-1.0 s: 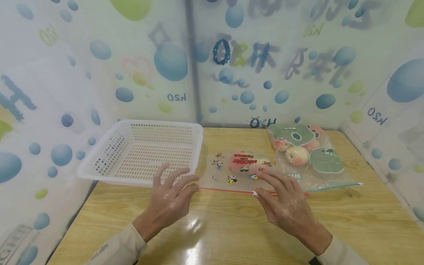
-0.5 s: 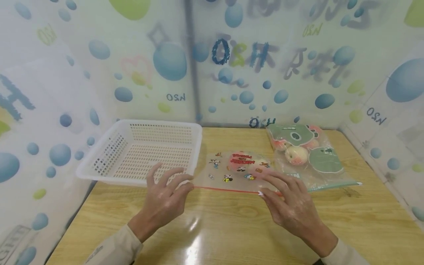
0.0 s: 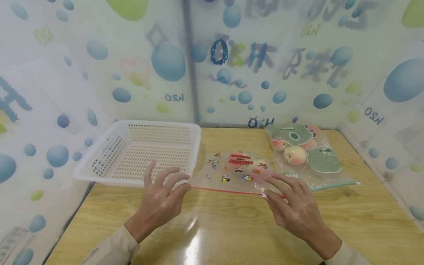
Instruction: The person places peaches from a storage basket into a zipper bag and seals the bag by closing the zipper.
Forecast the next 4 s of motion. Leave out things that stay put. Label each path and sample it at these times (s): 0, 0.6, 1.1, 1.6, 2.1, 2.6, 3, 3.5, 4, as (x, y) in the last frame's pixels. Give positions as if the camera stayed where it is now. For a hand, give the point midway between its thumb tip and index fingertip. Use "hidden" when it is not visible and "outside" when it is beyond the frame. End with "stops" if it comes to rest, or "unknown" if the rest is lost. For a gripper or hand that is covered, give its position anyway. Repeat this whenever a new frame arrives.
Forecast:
clear Mickey-print bag with red zipper, containing peaches: (237, 171) (237, 171) (237, 170) (236, 171) (236, 171) (236, 172) (237, 180) (236, 196) (234, 196)
left hand: (183, 188) (181, 188) (186, 187) (188, 189) (186, 190) (185, 191) (185, 202) (197, 233) (219, 232)
right hand: (264, 195) (268, 196) (267, 195) (261, 197) (270, 196) (281, 200) (279, 221) (269, 237) (239, 224)

